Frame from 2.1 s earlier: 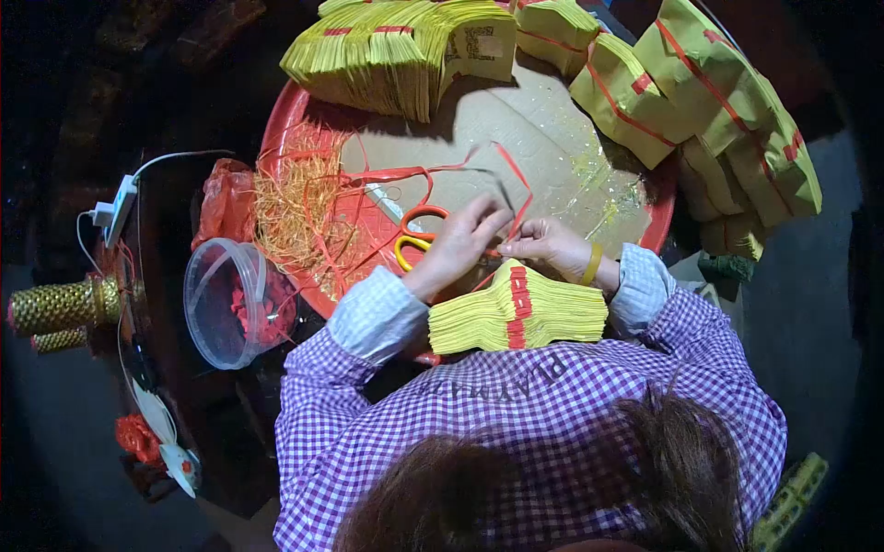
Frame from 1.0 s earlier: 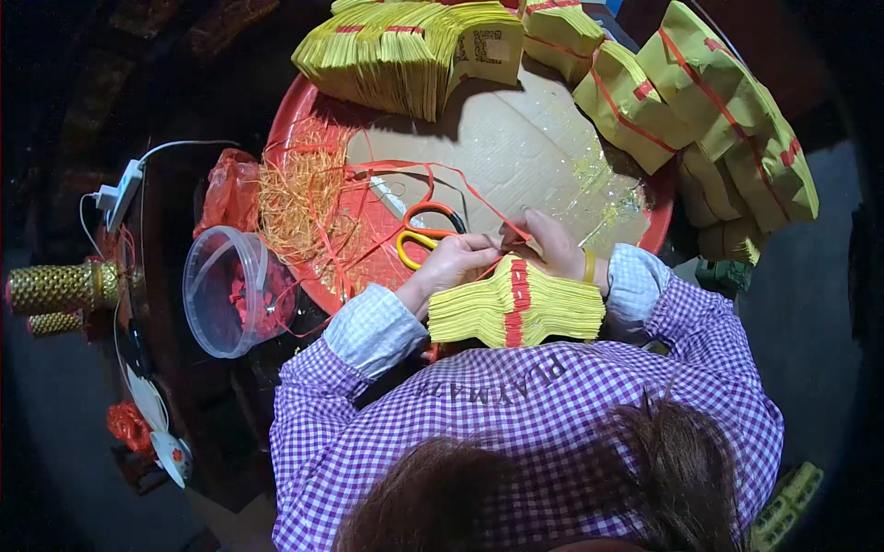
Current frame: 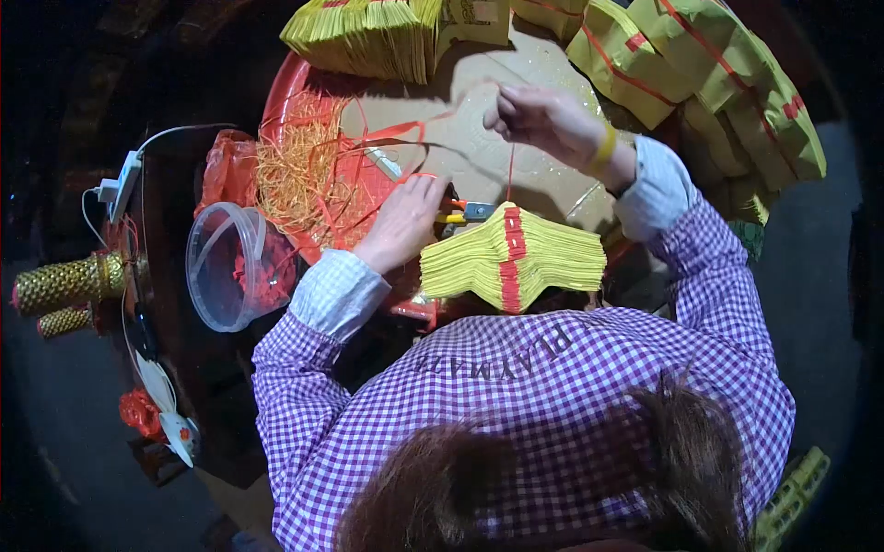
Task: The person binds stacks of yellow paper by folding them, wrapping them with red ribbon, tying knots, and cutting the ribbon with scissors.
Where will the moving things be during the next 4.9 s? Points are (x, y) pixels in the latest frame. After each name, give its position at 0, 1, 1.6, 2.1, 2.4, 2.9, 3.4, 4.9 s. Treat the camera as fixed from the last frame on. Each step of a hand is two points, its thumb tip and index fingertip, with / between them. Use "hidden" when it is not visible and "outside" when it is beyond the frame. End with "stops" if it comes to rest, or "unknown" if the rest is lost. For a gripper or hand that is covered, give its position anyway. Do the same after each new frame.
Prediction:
yellow paper bundle with red marks: (512, 259) (512, 259) (512, 259) (506, 203) (506, 207) (504, 190) (548, 6) outside
scissors with orange and yellow handles: (463, 211) (430, 206) (394, 155) stops
long red ribbon: (435, 119) (427, 114) (368, 147) stops
stack of folded yellow paper: (470, 22) (470, 22) (470, 22) (470, 22) (470, 22) (470, 22) (470, 22) (462, 46)
left hand: (434, 210)/(444, 181) (422, 220)/(420, 197) (433, 287)/(446, 240) (452, 184)/(457, 188) (448, 188)/(446, 177) (459, 208)/(472, 138) (413, 165)/(391, 122) (445, 207)/(452, 177)
right hand: (506, 86)/(504, 111) (511, 124)/(515, 137) (606, 301)/(572, 222) (548, 190)/(534, 188) (561, 183)/(536, 181) (541, 242)/(531, 144) (612, 43)/outside (507, 17)/outside

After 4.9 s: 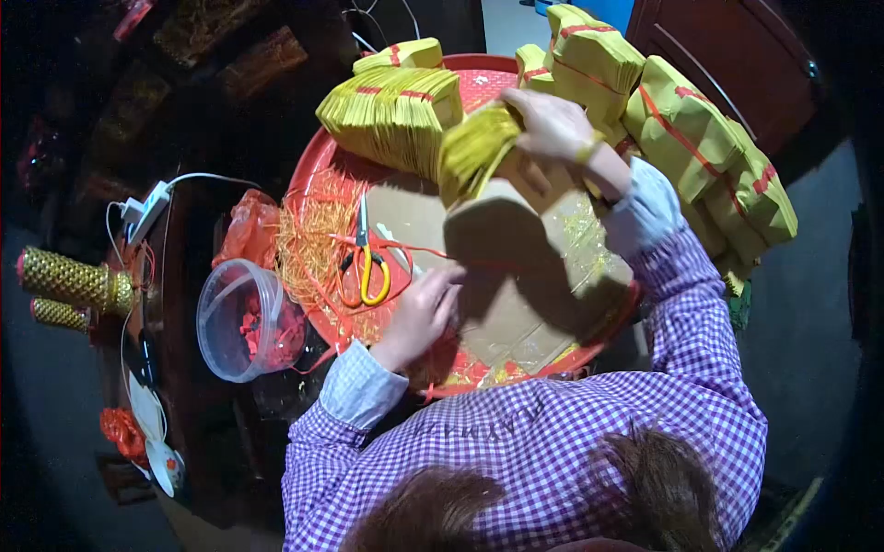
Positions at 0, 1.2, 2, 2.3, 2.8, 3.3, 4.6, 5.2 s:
long red ribbon: (439, 254) (439, 254) (439, 254) (439, 254) (465, 256) (454, 198) stops
stack of folded yellow paper: (479, 155) (511, 355) (503, 349) stops
stack of folded yellow paper: (425, 124) (425, 124) (431, 116) (455, 116) (458, 121) (443, 167) (475, 234) (479, 261)
left hand: (453, 297)/(461, 271) (509, 361)/(517, 330) (411, 129)/(397, 105) (436, 136)/(430, 113) (419, 135)/(414, 108) (431, 199)/(437, 206) (465, 272)/(453, 238) (448, 293)/(455, 269)
right hand: (519, 129)/(510, 108) (548, 387)/(553, 391) (562, 260)/(556, 261) (541, 242)/(533, 242) (486, 292)/(462, 276) (497, 184)/(469, 174) (497, 263)/(488, 220) (525, 268)/(508, 250)

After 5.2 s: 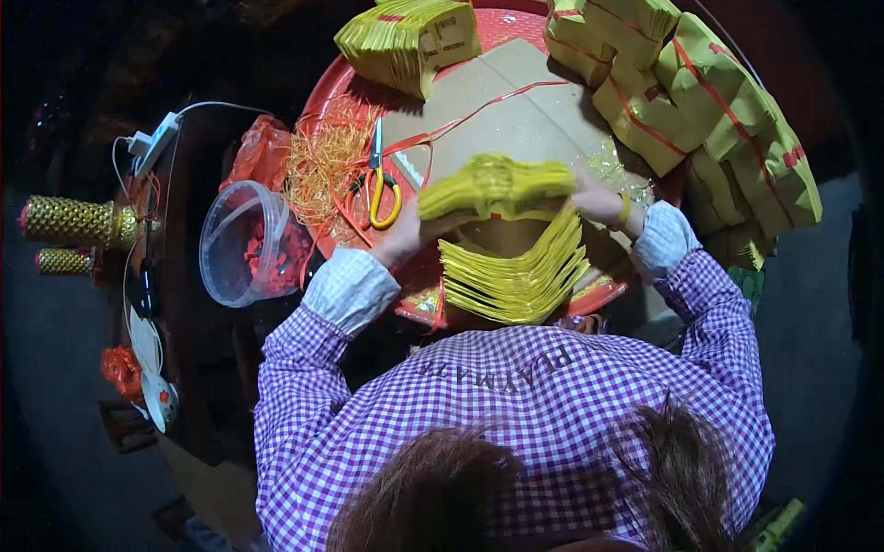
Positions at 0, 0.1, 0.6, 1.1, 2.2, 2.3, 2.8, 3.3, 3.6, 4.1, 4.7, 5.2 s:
stack of folded yellow paper: (514, 283) (514, 283) (523, 294) (520, 251) (507, 217) (510, 213) (518, 224) (525, 298) (531, 297) (527, 297) stops
stack of folded yellow paper: (497, 188) (505, 215) (523, 248) (519, 211) (508, 178) (511, 169) (518, 185) (523, 254) (526, 246) (517, 232) (507, 262) (511, 264)
left hand: (462, 217)/(471, 193) (463, 229)/(474, 212) (464, 302)/(484, 260) (485, 226)/(473, 208) (469, 199)/(452, 167) (466, 184)/(454, 178) (478, 235)/(454, 183) (457, 296)/(468, 260) (510, 247)/(501, 203) (527, 232)/(503, 185) (398, 179)/(385, 176) (387, 189)/(368, 178)
right hand: (545, 198)/(528, 179) (558, 223)/(536, 205) (594, 289)/(561, 250) (562, 239)/(553, 202) (558, 200)/(554, 167) (555, 190)/(549, 172) (564, 227)/(560, 180) (539, 261)/(528, 201) (536, 266)/(509, 204) (543, 239)/(527, 203) (513, 263)/(527, 228) (513, 255)/(537, 236)

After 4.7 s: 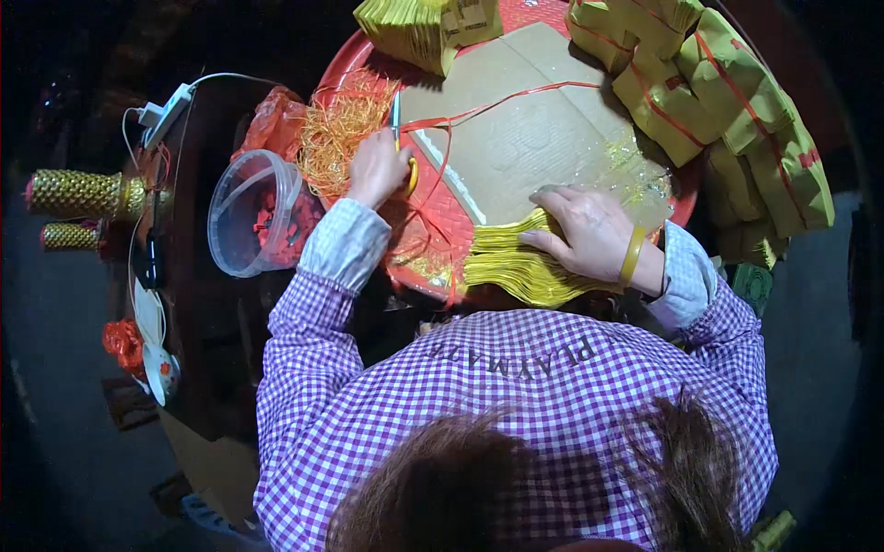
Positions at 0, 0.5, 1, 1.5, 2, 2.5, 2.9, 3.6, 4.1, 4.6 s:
scissors with orange and yellow handles: (396, 141) (395, 143) (441, 148) (479, 208) stops
long red ribbon: (490, 105) (490, 105) (490, 105) (488, 121) (485, 94) (485, 84) (395, 61) (451, 92) (538, 287) (455, 300)
stack of folded yellow paper: (528, 235) (532, 236) (530, 235) (552, 221) stops
left hand: (415, 152)/(402, 149) (403, 162)/(383, 151) (411, 183)/(413, 146) (461, 178)/(457, 170) (496, 115)/(485, 109) (488, 171)/(474, 148) (214, 139)/(212, 124) (412, 73)/(428, 36) (399, 294)/(398, 320) (418, 300)/(414, 313)
right hand: (532, 238)/(547, 204) (533, 229)/(556, 212) (532, 221)/(558, 215) (545, 184)/(543, 170) (505, 96)/(494, 115) (538, 27)/(506, 34) (606, 44)/(585, 44) (563, 58)/(522, 62) (693, 246)/(667, 242) (669, 270)/(650, 271)

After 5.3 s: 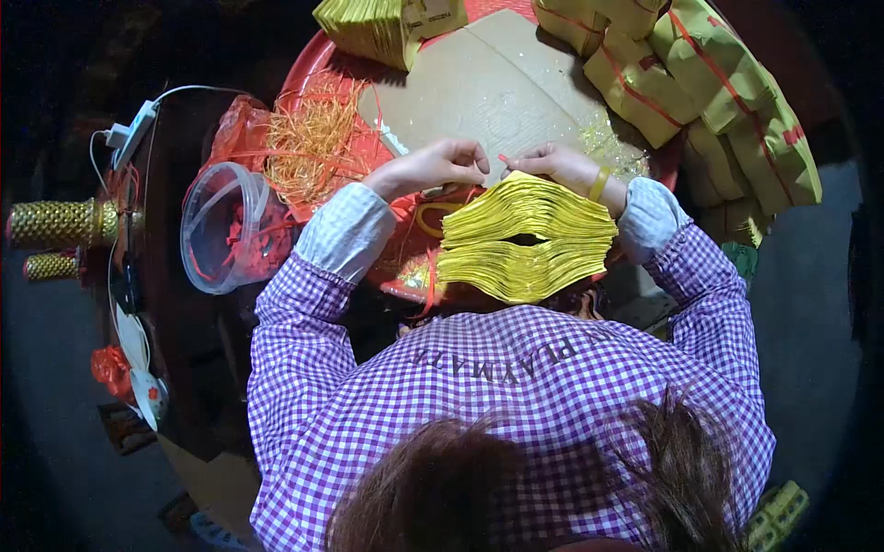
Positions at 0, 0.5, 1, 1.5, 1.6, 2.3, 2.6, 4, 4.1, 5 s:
long red ribbon: (477, 185) (465, 184) (484, 183) (445, 132) (446, 125) (459, 116) (469, 160) (482, 93) (482, 93) (457, 89)
left hand: (477, 178)/(479, 178) (479, 170)/(478, 164) (509, 127)/(504, 125) (489, 160)/(493, 168) (488, 166)/(491, 171) (502, 178)/(505, 177) (493, 197)/(495, 200) (501, 191)/(507, 192) (500, 190)/(506, 191) (510, 177)/(507, 180)
right hand: (515, 163)/(510, 175) (495, 166)/(499, 170) (501, 168)/(505, 175) (500, 165)/(494, 171) (500, 162)/(492, 167) (505, 161)/(511, 164) (531, 175)/(538, 187) (538, 174)/(532, 184) (531, 192)/(526, 197) (518, 190)/(521, 194)

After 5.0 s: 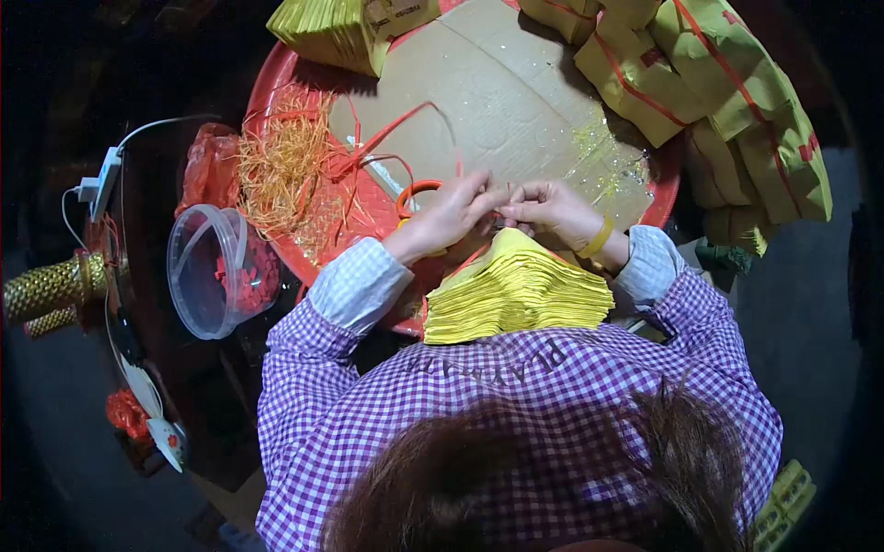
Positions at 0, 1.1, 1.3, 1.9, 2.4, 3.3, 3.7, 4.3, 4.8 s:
long red ribbon: (431, 108) (441, 157) (443, 159) (442, 163) (447, 221) stops
stack of folded yellow paper: (517, 315) (512, 313) (513, 314) (513, 313) (514, 307) (505, 318) (499, 294) (483, 186) (492, 190)
stack of folded yellow paper: (517, 272) (513, 269) (515, 270) (512, 269) (516, 266) (499, 275) (500, 255) (487, 143) (501, 160)
left hand: (498, 200)/(495, 203) (497, 223)/(508, 214) (497, 222)/(507, 216) (482, 230)/(486, 227) (467, 310)/(472, 266) (425, 263)/(457, 284) (440, 299)/(435, 259) (356, 180)/(354, 154) (469, 229)/(474, 213)
right hand: (508, 214)/(511, 218) (518, 217)/(513, 204) (517, 217)/(515, 205) (535, 232)/(532, 216) (575, 316)/(553, 248) (572, 258)/(549, 255) (565, 304)/(546, 237) (570, 178)/(544, 129) (494, 115)/(470, 137)

